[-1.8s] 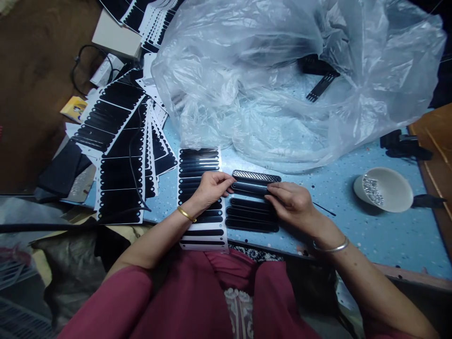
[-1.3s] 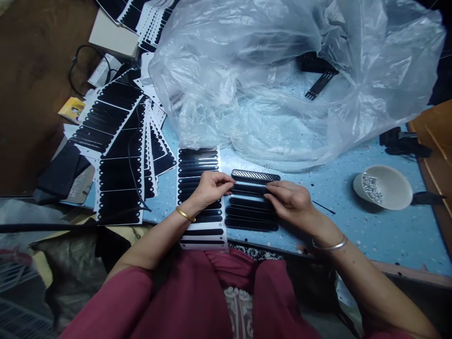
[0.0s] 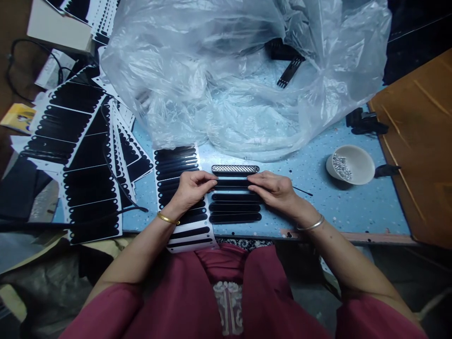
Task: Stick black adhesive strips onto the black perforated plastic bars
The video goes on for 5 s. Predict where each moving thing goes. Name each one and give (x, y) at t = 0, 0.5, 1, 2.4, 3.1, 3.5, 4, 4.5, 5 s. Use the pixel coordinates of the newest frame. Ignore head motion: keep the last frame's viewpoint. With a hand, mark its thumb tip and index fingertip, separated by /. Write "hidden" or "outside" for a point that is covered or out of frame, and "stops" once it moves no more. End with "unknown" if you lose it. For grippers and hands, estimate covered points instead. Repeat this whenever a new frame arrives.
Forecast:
white backing sheet of black adhesive strips: (182, 196) (182, 196) (182, 196) (182, 196) (186, 199) (183, 209) (181, 213) (186, 211) (180, 204)
black adhesive strip: (188, 218) (188, 218) (188, 218) (188, 218) (188, 218) (182, 231) (183, 231) (231, 221) (240, 196)
left hand: (218, 182)/(218, 180) (217, 182)/(218, 181) (216, 184)/(217, 184) (219, 187)/(219, 184) (158, 247)/(161, 247) (154, 257)/(159, 250) (157, 261)/(160, 254) (166, 254)/(163, 251) (229, 199)/(223, 204)
right hand: (251, 186)/(244, 182) (267, 179)/(265, 179) (259, 172)/(260, 187) (234, 178)/(250, 183) (180, 246)/(166, 243) (175, 257)/(170, 253) (164, 248)/(160, 246) (225, 248)/(224, 238) (253, 210)/(247, 198)

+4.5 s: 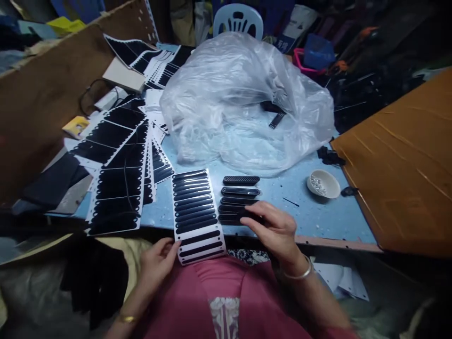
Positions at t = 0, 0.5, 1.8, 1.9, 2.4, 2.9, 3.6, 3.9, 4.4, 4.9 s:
white backing sheet of black adhesive strips: (196, 213) (194, 203) stops
black adhesive strip: (240, 213) (245, 198) (239, 183) stops
left hand: (182, 243)/(177, 242) (243, 189)/(237, 196) (225, 181)/(226, 176) stops
right hand: (243, 217)/(242, 210) (258, 200)/(254, 190) (252, 179)/(250, 175) (251, 179)/(249, 175) (249, 179)/(247, 176) stops

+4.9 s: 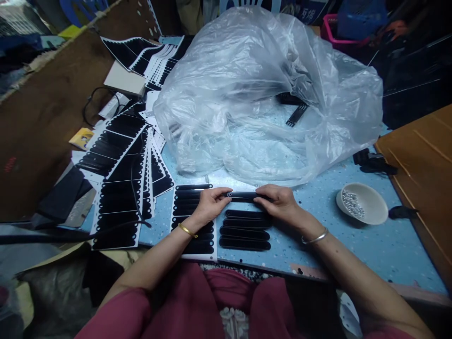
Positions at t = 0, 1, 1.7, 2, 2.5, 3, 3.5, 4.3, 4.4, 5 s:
right hand: (256, 198)/(254, 196) (255, 200)/(254, 200) (257, 201)/(256, 200) (256, 202)/(256, 201) (255, 202)/(254, 202) (255, 202)/(254, 202) (256, 201)/(254, 201) (258, 203)/(256, 198) (258, 203)/(255, 198) (274, 203)/(274, 197)

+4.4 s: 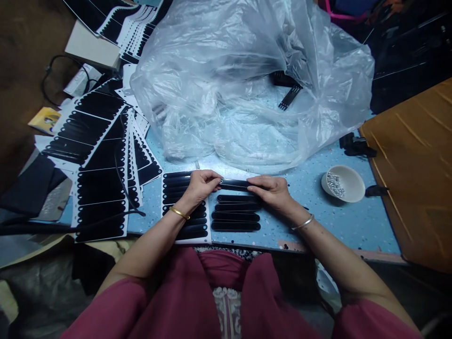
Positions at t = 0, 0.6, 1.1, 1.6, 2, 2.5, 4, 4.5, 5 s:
black adhesive strip: (235, 183) (240, 182) (243, 184) (245, 183) (246, 183) (246, 186) (237, 192) hidden hidden
left hand: (224, 180)/(224, 179) (222, 181)/(224, 180) (241, 183)/(237, 176) (244, 185)/(239, 183) (250, 179)/(238, 183) (248, 185)/(241, 183) (235, 188)/(234, 187) (237, 252)/(230, 211) (237, 210)/(233, 202)
right hand: (249, 187)/(247, 182) (265, 187)/(264, 181) (249, 181)/(257, 186) (263, 172)/(260, 186) (256, 177)/(263, 189) (254, 185)/(255, 182) (242, 186)/(248, 190) (234, 220)/(242, 189) (242, 195)/(254, 199)

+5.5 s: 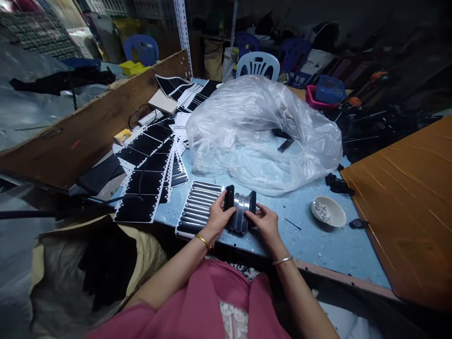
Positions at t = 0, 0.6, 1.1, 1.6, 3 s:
bunch of black perforated plastic bars: (240, 209) (249, 219) (243, 213) (165, 227) hidden
left hand: (238, 208)/(227, 191) (244, 226)/(240, 203) (240, 219)/(237, 197) (141, 255)/(143, 216) unknown
right hand: (246, 210)/(252, 206) (244, 222)/(255, 213) (238, 222)/(247, 211) (164, 250)/(180, 224) (189, 261)/(185, 256)

